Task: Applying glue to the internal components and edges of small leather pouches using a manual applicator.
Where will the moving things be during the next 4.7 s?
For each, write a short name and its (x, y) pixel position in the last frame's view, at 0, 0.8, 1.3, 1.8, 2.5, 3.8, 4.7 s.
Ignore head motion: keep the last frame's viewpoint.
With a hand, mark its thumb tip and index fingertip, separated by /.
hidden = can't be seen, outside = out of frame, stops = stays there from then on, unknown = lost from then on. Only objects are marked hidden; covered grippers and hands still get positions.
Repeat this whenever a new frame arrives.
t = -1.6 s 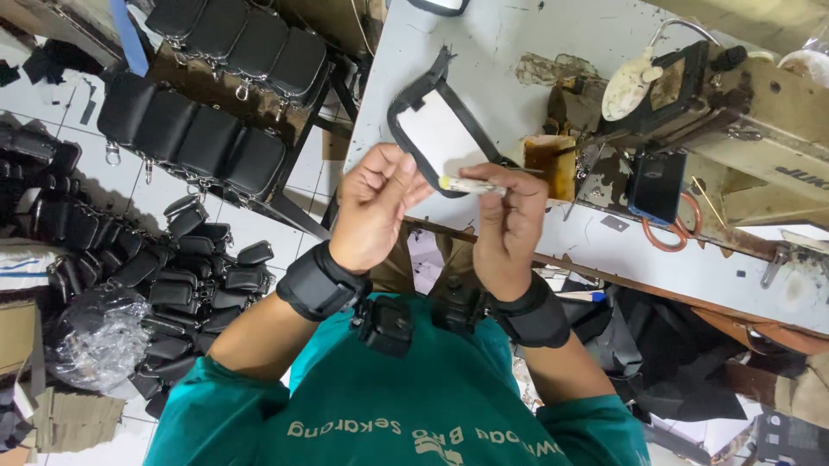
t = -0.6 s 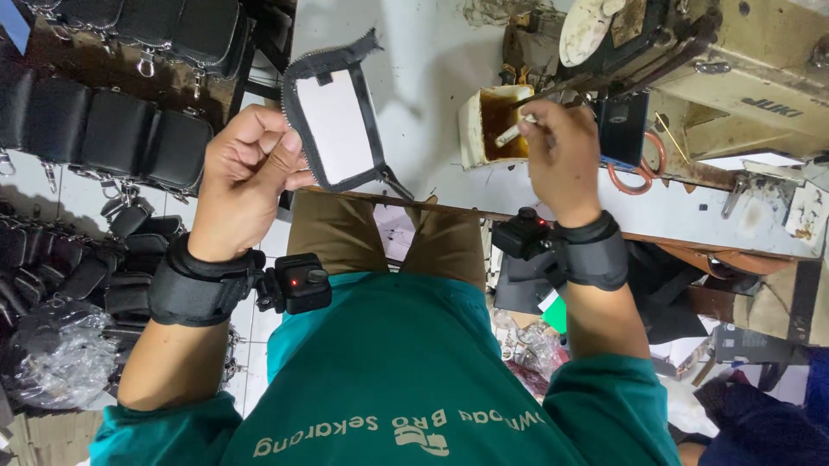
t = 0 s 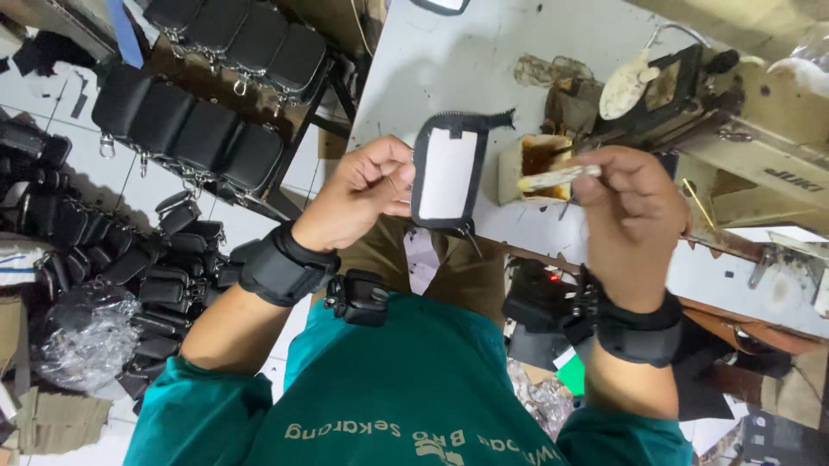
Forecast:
black zip pouch with white lining: (449, 172) (464, 191) (463, 193) (463, 193) (464, 189) (457, 191) (443, 186)
white glue applicator stick: (558, 177) (489, 147) (478, 163) (476, 167) (461, 202) (437, 237) (453, 247)
left hand: (413, 172)/(416, 176) (431, 188)/(440, 190) (432, 186)/(442, 190) (433, 191)/(438, 196) (434, 189)/(436, 196) (431, 183)/(435, 187) (413, 173)/(420, 178)
right hand: (575, 180)/(589, 161) (516, 147)/(515, 135) (492, 161)/(495, 148) (487, 170)/(491, 156) (480, 209)/(474, 193) (455, 250)/(448, 248) (472, 263)/(466, 261)

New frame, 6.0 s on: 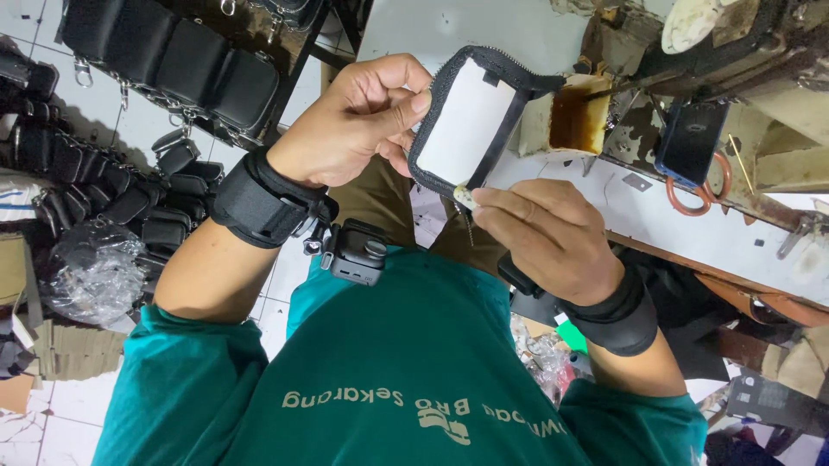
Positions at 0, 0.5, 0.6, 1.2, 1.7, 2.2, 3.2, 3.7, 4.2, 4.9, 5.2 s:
black zip pouch with white lining: (469, 123) (480, 121) (475, 121) (451, 104) (455, 104) (459, 107) (489, 135) (476, 138) (476, 139) (474, 159) (476, 162)
white glue applicator stick: (466, 198) (436, 183) (439, 186) (596, 129) (587, 127) (596, 126) (470, 178) (530, 138) (473, 180) (498, 136) (511, 121)
left hand: (429, 104)/(435, 109) (440, 112)/(443, 117) (437, 112)/(440, 117) (412, 101)/(408, 105) (416, 102)/(415, 105) (417, 94)/(421, 101) (450, 118)/(457, 129) (439, 113)/(446, 125) (437, 116)/(445, 125) (444, 132)/(453, 141) (445, 134)/(455, 143)
right hand: (482, 213)/(481, 214) (451, 203)/(448, 197) (457, 204)/(453, 202) (607, 141)/(609, 120) (598, 127)/(600, 111) (613, 119)/(611, 106) (487, 173)/(483, 162) (564, 137)/(547, 127) (505, 186)/(479, 180) (507, 162)/(494, 159) (530, 127)/(520, 118)

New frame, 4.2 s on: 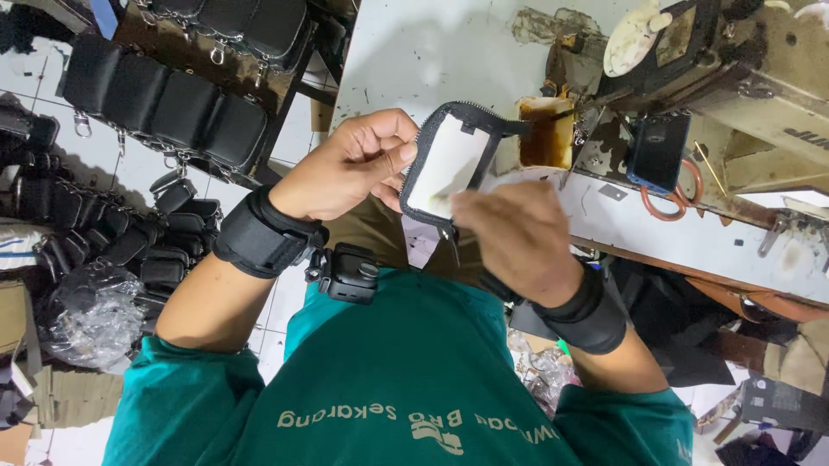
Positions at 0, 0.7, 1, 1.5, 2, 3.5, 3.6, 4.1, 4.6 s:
black zip pouch with white lining: (449, 164) (448, 182) (451, 185) (439, 124) outside outside stops
white glue applicator stick: (447, 202) (465, 161) (474, 147) (484, 186) (569, 177) (572, 180) (573, 182) (573, 181) (582, 164)
left hand: (412, 146)/(421, 153) (419, 160)/(429, 168) (421, 162)/(431, 169) (398, 111)/(403, 117) outside (518, 31)/(523, 14) (515, 32)/(516, 35) (495, 19)/(493, 4) (268, 30)/(267, 57)
right hand: (478, 206)/(451, 201) (476, 184)/(462, 182) (492, 152)/(481, 144) (507, 189)/(502, 175) (582, 193)/(593, 169) (582, 194)/(594, 172) (583, 195)/(596, 174) (586, 196)/(599, 173) (595, 172)/(608, 159)

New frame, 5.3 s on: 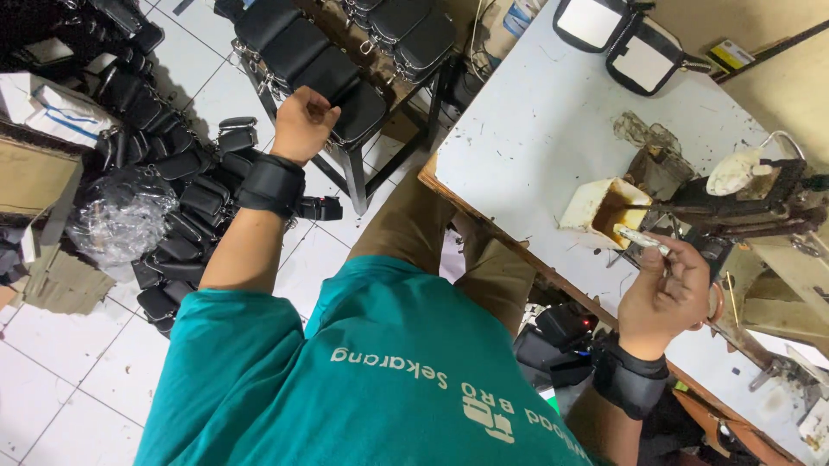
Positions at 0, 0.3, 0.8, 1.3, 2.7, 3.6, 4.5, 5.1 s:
white glue applicator stick: (642, 239) (648, 242) (648, 246) (639, 235) (631, 183) (610, 172) hidden hidden
black zip pouch with white lining: (359, 111) (361, 110) (366, 101) (381, 101) (560, 146) (575, 144) (613, 152) (610, 147)
left hand: (333, 113)/(326, 112) (348, 121)/(338, 111) (372, 132)/(354, 97) (389, 132)/(369, 92) (594, 148)/(573, 104) (551, 205)/(590, 84) (585, 170)/(596, 148) (568, 195)/(584, 131)
right hand: (655, 247)/(667, 240) (659, 252)/(672, 245) (655, 261)/(672, 249) (653, 246)/(661, 241) (561, 201)/(590, 187) (566, 206)/(583, 196) (637, 177)/(628, 174) (636, 159)/(625, 163)

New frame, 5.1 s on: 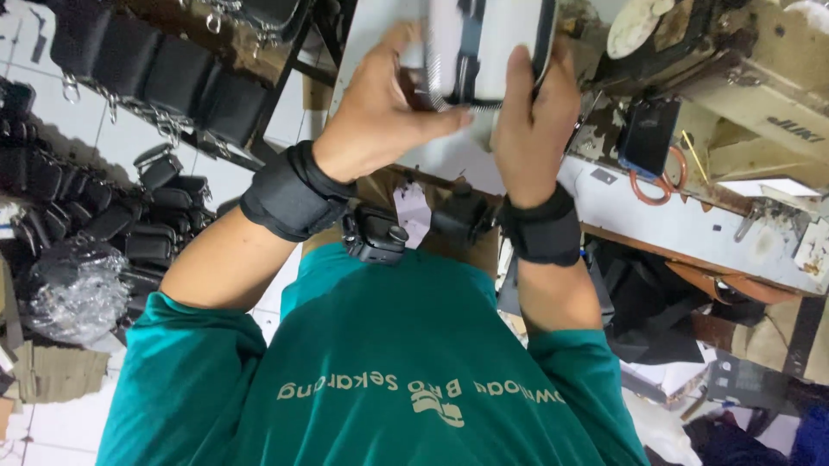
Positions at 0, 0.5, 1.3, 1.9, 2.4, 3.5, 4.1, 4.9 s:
white glue applicator stick: hidden hidden (465, 8) (458, 30) hidden outside outside outside
black zip pouch with white lining: (482, 52) (464, 58) (440, 98) (437, 103) (425, 94) (434, 22) outside (424, 87)
left hand: (461, 123)/(449, 41) (444, 81)/(440, 69) (438, 65)/(432, 79) (447, 69)/(441, 54) (431, 51)/(434, 52) (434, 21)/(404, 15) outside (347, 17)/(356, 34)
right hand: (516, 56)/(510, 63) (494, 23)/(503, 51) outside outside/(459, 8) outside/(464, 19) outside (498, 25)/outside (503, 22)/outside

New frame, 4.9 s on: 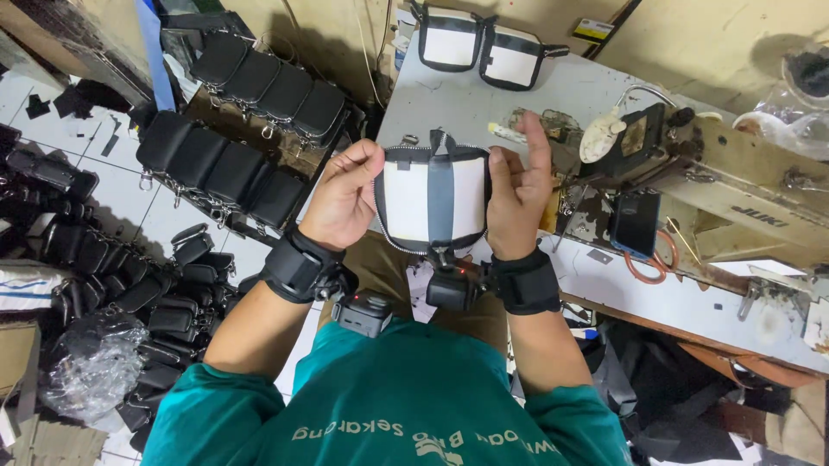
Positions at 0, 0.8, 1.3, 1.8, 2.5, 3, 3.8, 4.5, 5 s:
white glue applicator stick: (508, 133) (471, 156) (486, 155) (489, 149) (513, 149) (501, 141) (487, 162) (466, 162) (480, 155)
black zip pouch with white lining: (434, 197) (419, 212) (420, 200) (426, 209) (435, 185) (398, 180) (396, 176) (416, 206) (413, 209)
left hand: (376, 148)/(382, 159) (371, 149)/(373, 167) (364, 146)/(369, 161) (366, 162)/(376, 175) (381, 219)/(383, 227) (378, 176)/(376, 154) (362, 170)/(364, 162) (401, 198)/(420, 170) (376, 181)/(412, 154)
right hand: (495, 151)/(533, 113) (474, 176)/(488, 136) (477, 176)/(506, 133) (487, 161)/(514, 126) (503, 151)/(527, 121) (460, 168)/(518, 120) (481, 181)/(501, 133) (455, 180)/(486, 141) (448, 178)/(494, 143)

